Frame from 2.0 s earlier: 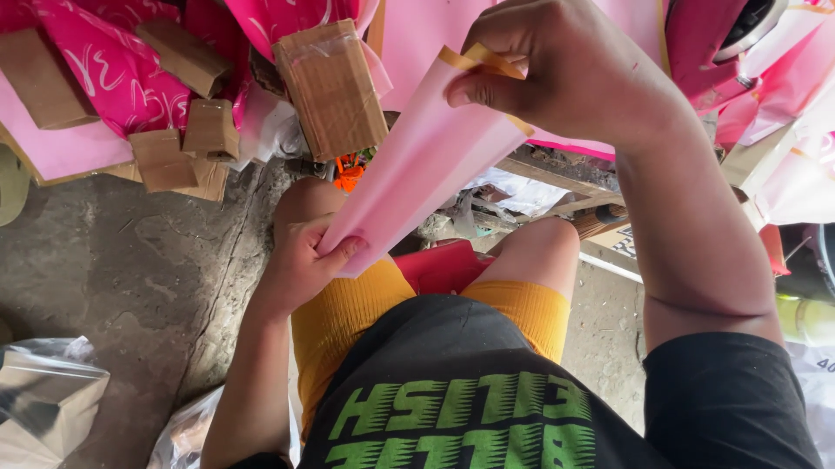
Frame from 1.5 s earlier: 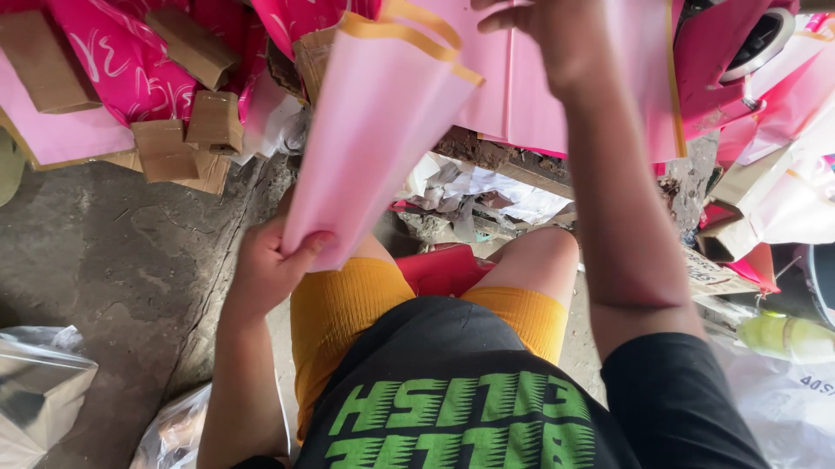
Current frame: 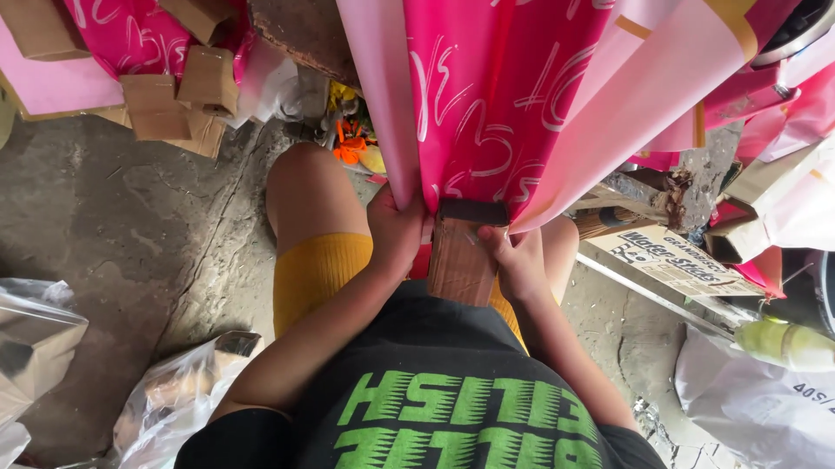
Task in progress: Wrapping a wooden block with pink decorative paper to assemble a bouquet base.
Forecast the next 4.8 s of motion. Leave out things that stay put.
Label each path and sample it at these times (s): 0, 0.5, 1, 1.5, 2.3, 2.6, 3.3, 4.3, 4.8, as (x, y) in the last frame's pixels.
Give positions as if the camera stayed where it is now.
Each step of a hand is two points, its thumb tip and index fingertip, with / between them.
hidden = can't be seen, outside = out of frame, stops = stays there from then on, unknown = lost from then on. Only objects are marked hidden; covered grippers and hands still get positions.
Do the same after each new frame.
folded light pink paper with gold edge: (382, 91) (405, 92) (395, 96) (431, 93) (542, 67) (533, 73) (489, 59) (432, 92) (441, 96)
brown block with magenta and pink wrapping paper: (467, 228) (476, 221) (485, 219) (501, 210) (585, 190) (581, 193) (571, 182) (505, 208) (516, 209)
left hand: (429, 187)/(426, 202) (435, 216)/(425, 207) (449, 224)/(443, 219) (466, 213)/(459, 203) (521, 193)/(516, 181) (513, 191)/(511, 181) (515, 189)/(505, 164) (464, 193)/(465, 192) (470, 208)/(468, 202)
right hand: (470, 228)/(488, 187) (479, 216)/(508, 179) (493, 226)/(520, 181) (515, 225)/(531, 192) (562, 207)/(589, 165) (554, 212)/(583, 170) (546, 203)/(585, 162) (510, 219)/(538, 196) (512, 215)/(542, 186)

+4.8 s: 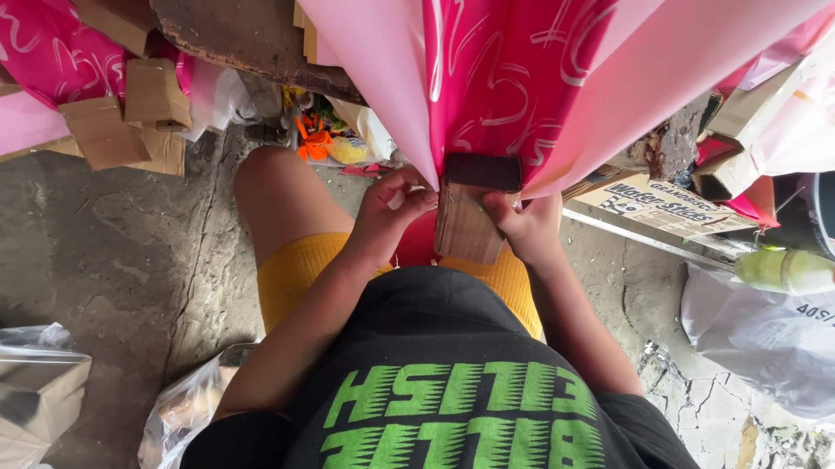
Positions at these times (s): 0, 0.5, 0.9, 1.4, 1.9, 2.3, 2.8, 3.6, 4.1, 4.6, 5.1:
folded light pink paper with gold edge: (385, 78) (355, 77) (357, 80) (419, 78) (368, 71) (467, 49) outside (639, 15) outside outside outside
brown block with magenta and pink wrapping paper: (478, 189) (461, 203) (459, 203) (496, 195) (504, 200) (531, 180) (606, 156) (564, 183) (509, 167) (530, 169) (565, 156)
left hand: (436, 193)/(433, 186) (423, 155)/(411, 138) (431, 181)/(375, 134) (443, 201)/(441, 191) (452, 209)/(455, 199) (490, 187)/(485, 168) (560, 173)/(567, 142) (521, 215)/(535, 158) (477, 207)/(472, 146) (504, 209)/(489, 150) (518, 201)/(501, 139)
right hand: (480, 193)/(508, 158) (450, 195)/(480, 147) (447, 208)/(483, 168) (499, 206)/(521, 157) (512, 219)/(531, 169) (538, 198)/(558, 141) (600, 167)/(625, 126) outside outside (576, 177)/(591, 160) (625, 159)/(625, 133)

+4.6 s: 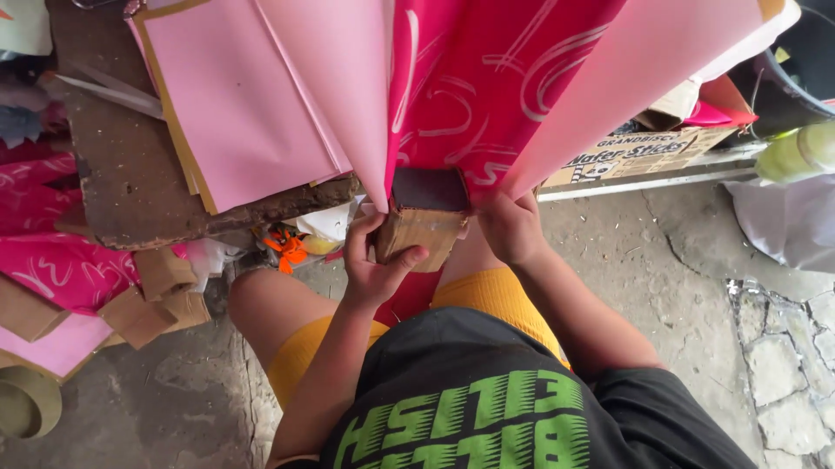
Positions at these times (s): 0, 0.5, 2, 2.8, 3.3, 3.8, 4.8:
folded light pink paper with gold edge: (342, 85) (350, 85) (630, 58) (643, 56) (615, 67) (631, 73) (628, 70)
brown block with magenta and pink wrapping paper: (425, 208) (432, 191) (567, 163) (569, 154) (573, 155) (579, 155) (599, 171)
strip of clear tape: hidden hidden hidden (539, 35) hidden hidden (560, 78)
left hand: (423, 250)/(380, 212) (432, 238)/(389, 197) (549, 191)/(549, 140) (563, 185)/(561, 132) (563, 185)/(559, 121) (568, 183)/(569, 131) (571, 202)/(571, 136)
right hand: (471, 195)/(474, 177) (459, 179)/(449, 159) (654, 96)/(663, 82) (582, 188)/(574, 213) (608, 217)/(590, 233) (600, 222)/(580, 237) (640, 197)/(681, 208)

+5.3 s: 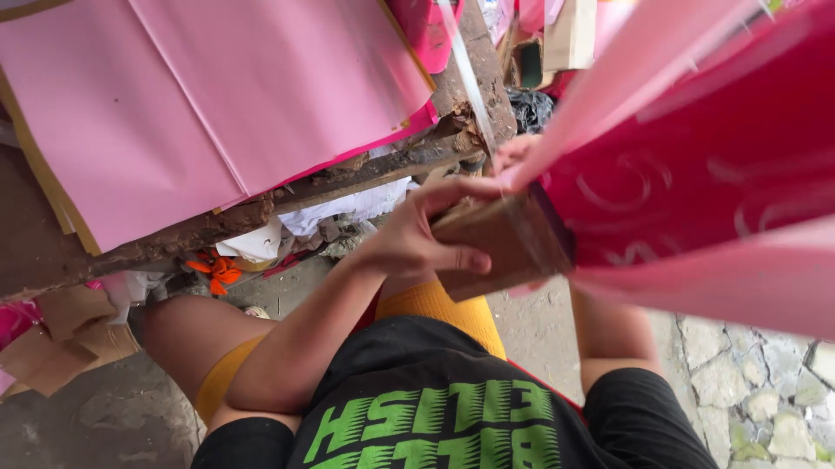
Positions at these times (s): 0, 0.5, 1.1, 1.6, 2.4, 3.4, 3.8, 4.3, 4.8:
folded light pink paper with gold edge: (626, 72) (674, 140) (630, 219) (508, 106) (241, 179) (204, 261) (150, 248) (272, 313) (225, 358)
brown block with magenta and pink wrapping paper: (522, 237) (515, 292) (492, 307) (398, 274) (314, 240) (338, 300) (343, 288) (401, 254) (397, 303)
strip of clear tape: (470, 85) (473, 131) (481, 177) (400, 276) (317, 243) (345, 310) (348, 299) (387, 239) (380, 265)
left hand: (482, 274)/(500, 198) (482, 315)/(504, 251) (469, 335)/(479, 278) (366, 315)/(361, 233) (319, 291)/(248, 244) (366, 346)/(285, 315) (293, 384)/(211, 355) outside (97, 436)/(98, 447)
right hand: (498, 150)/(516, 111) (444, 25)/(446, 26) (462, 77)/(456, 90) (451, 179)/(463, 191) (375, 300)/(382, 302) (341, 337)/(364, 287) (343, 316)/(369, 261) (377, 265)/(406, 260) (387, 288)/(388, 280)

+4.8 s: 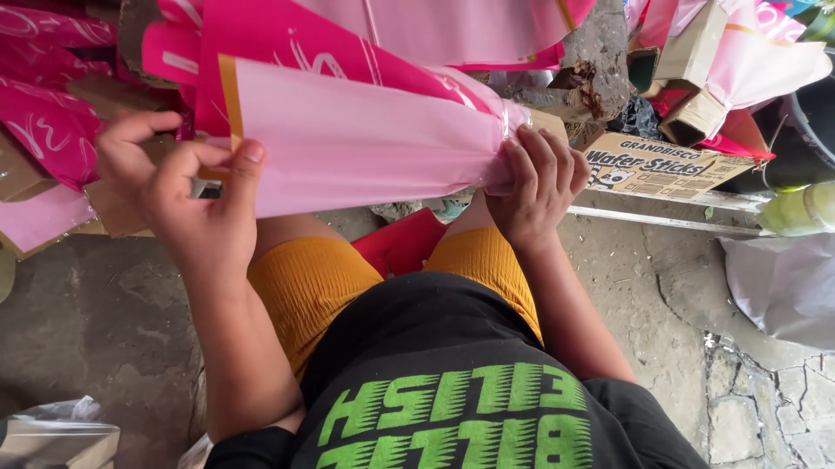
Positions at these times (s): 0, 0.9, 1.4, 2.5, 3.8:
folded light pink paper with gold edge: (359, 143) (328, 84) (331, 112) (347, 123) (355, 128)
brown block with magenta and pink wrapping paper: (532, 137) (432, 197) (423, 226) (433, 247) (432, 239)
strip of clear tape: (506, 128) (444, 202) (431, 235) (443, 243) (440, 248)
left hand: (254, 140)/(240, 165) (431, 198)/(393, 142) (417, 225)/(400, 188) (430, 213)/(433, 195) (450, 256)/(435, 225)
right hand: (501, 157)/(509, 143) (437, 215)/(445, 157) (469, 173)/(473, 150) (450, 213)/(419, 212) (495, 192)/(502, 147)

